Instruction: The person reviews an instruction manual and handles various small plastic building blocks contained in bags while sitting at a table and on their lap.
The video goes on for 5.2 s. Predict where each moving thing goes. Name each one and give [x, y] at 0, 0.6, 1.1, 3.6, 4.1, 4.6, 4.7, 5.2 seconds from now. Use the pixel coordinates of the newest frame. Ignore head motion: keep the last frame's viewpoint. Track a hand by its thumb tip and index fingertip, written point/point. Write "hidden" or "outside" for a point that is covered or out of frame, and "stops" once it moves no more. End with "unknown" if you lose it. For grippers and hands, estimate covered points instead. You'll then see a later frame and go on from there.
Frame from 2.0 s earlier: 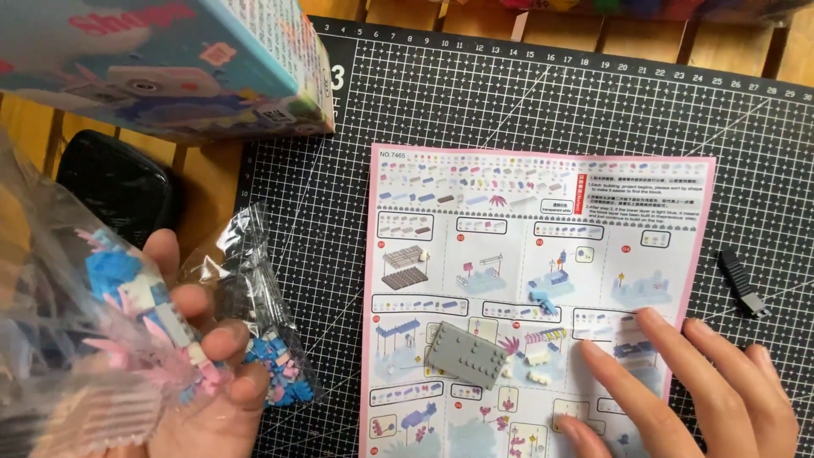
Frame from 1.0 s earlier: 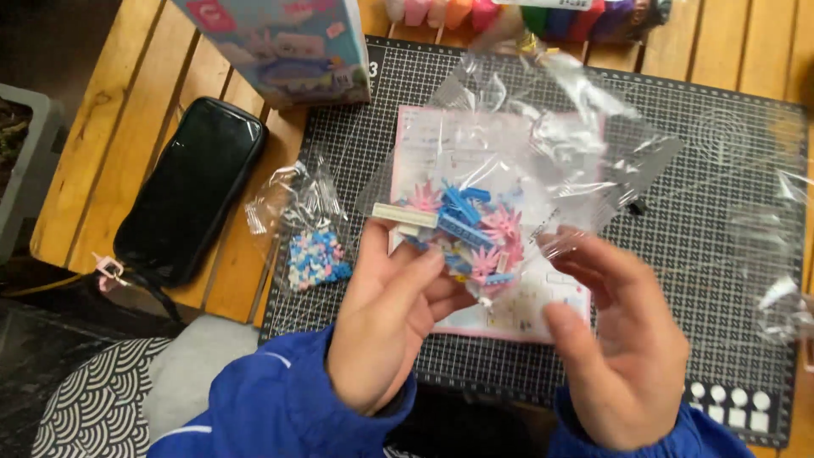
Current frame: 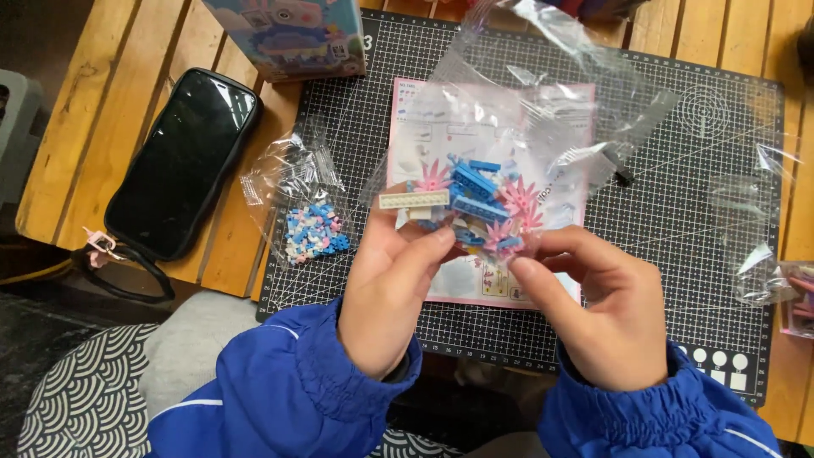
large clear bag of mixed building blocks: [483, 184] [498, 184] [506, 177] [718, 213] stops
left hand: [447, 231]/[435, 171] [435, 225]/[433, 195] [451, 240]/[453, 199] [373, 239]/[372, 205] [419, 148]/[409, 91] [435, 110]/[405, 60] [438, 108]/[423, 72] [437, 104]/[427, 86]
right hand: [515, 264]/[518, 253] [539, 257]/[535, 252] [565, 235]/[562, 223] unknown

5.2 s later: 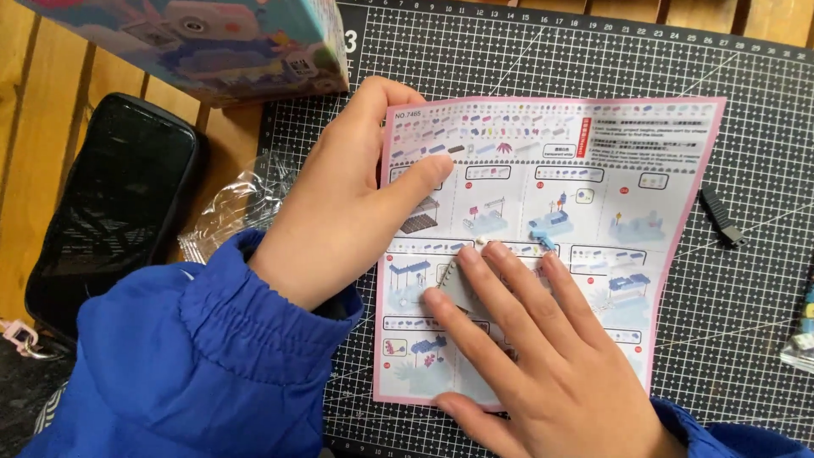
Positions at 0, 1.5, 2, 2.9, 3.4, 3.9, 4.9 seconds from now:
small clear bag of tiny blue and pink blocks: [237, 210] [237, 210] [221, 306] outside outside outside outside
left hand: [443, 157]/[426, 128] [312, 328]/[199, 264] [240, 386]/[108, 360] unknown
right hand: [435, 402]/[425, 292] [688, 368]/[644, 339] outside/[435, 442] unknown

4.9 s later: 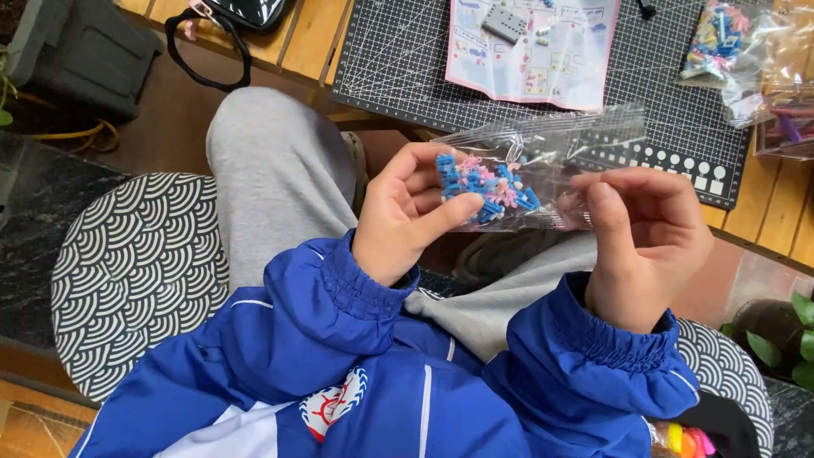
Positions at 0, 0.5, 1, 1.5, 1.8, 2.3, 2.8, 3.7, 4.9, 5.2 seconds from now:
small clear bag of tiny blue and pink blocks: [515, 178] [517, 187] [522, 196] [513, 198] [500, 198] [492, 197] [493, 193] [502, 190] stops
left hand: [475, 204]/[457, 161] [481, 214]/[461, 175] [471, 208]/[481, 164] [466, 208]/[465, 165] [472, 210]/[459, 170] [471, 205]/[458, 165] [468, 202]/[459, 160] [481, 219]/[472, 151] [441, 175]/[459, 194] [441, 174]/[472, 172]
right hand: [600, 182]/[607, 186] [546, 215]/[551, 195] [562, 201]/[559, 185] [553, 204]/[544, 193] [533, 205]/[515, 191] [541, 205]/[510, 204] [546, 206]/[517, 225] [565, 195]/[526, 192] [566, 187]/[530, 199] [575, 183]/[537, 199]

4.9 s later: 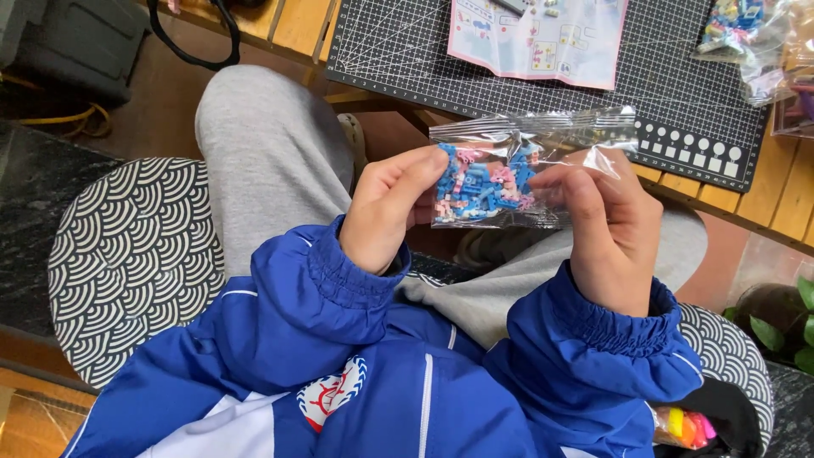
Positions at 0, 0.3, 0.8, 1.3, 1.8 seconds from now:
small clear bag of tiny blue and pink blocks: [509, 173] [511, 172] [517, 168] [556, 157] outside
left hand: [441, 157]/[461, 177] [441, 156]/[474, 154] [453, 156]/[477, 131] [524, 180]/[562, 115] [487, 16]/outside
right hand: [575, 169]/[536, 182] [586, 164]/[543, 183] [590, 159]/[548, 176] [582, 156]/[562, 157] outside

